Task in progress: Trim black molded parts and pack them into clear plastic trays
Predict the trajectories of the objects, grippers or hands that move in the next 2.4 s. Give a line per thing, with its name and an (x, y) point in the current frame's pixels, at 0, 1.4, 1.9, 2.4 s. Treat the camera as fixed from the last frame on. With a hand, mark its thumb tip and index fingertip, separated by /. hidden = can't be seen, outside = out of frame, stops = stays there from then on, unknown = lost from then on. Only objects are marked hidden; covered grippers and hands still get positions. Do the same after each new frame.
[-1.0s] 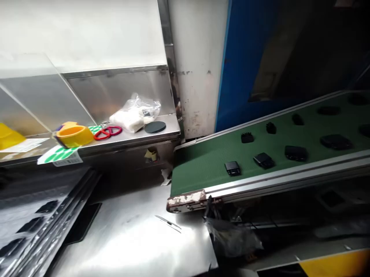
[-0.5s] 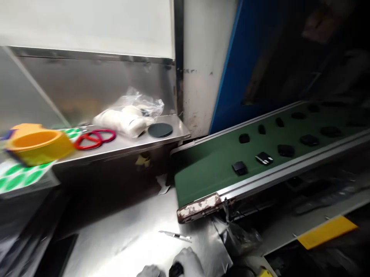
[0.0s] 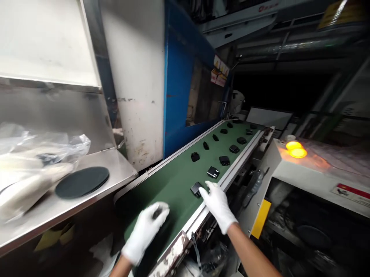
black molded housing: (197, 189) outside hidden hidden
black molded housing: (213, 172) outside hidden hidden
small black molded insert: (157, 213) outside outside hidden

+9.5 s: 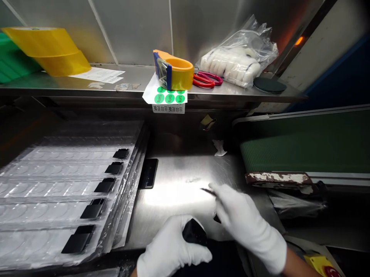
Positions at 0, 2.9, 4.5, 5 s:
black molded housing: hidden hidden (251, 257) (233, 251)
thin metal trimming knife: (210, 192) (209, 178) stops
right hand: (220, 201)/(207, 190) outside unknown

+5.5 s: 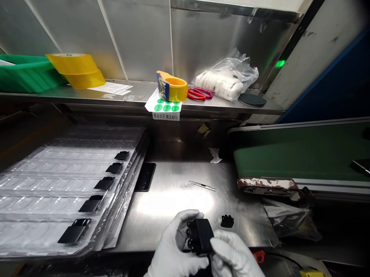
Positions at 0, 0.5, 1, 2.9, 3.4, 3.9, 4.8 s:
black molded housing: (199, 235) (203, 227) (206, 232) hidden outside outside (196, 275)
red air blow gun: (259, 256) (259, 256) (259, 256) hidden outside outside outside
left hand: (208, 265)/(201, 217) (215, 240)/(211, 245) (223, 254)/(214, 242) unknown
right hand: (214, 236)/(220, 257) (221, 228)/(223, 256) (224, 227)/(225, 251) unknown

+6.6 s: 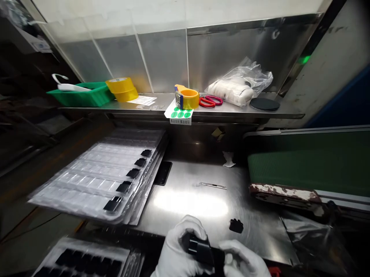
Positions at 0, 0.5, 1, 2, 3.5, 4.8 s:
black molded housing: (200, 250) (185, 197) (178, 188) (170, 221) (161, 222) (169, 224)
left hand: (219, 274)/(203, 245) (189, 215)/(188, 183) (183, 199)/(183, 183) (161, 214)/(174, 224) (152, 209)/(166, 219) (159, 218)/(175, 228)

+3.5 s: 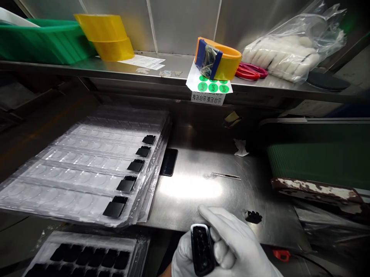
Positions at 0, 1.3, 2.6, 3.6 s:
black molded housing: (202, 249) (216, 250) (213, 231) (209, 232)
left hand: (202, 245)/(217, 249) (206, 249)/(229, 258) (226, 255)/(210, 207) (216, 232)/(215, 227)
right hand: (196, 258)/(198, 215) outside/(206, 220) (218, 250)/(220, 251) (212, 254)/(216, 244)

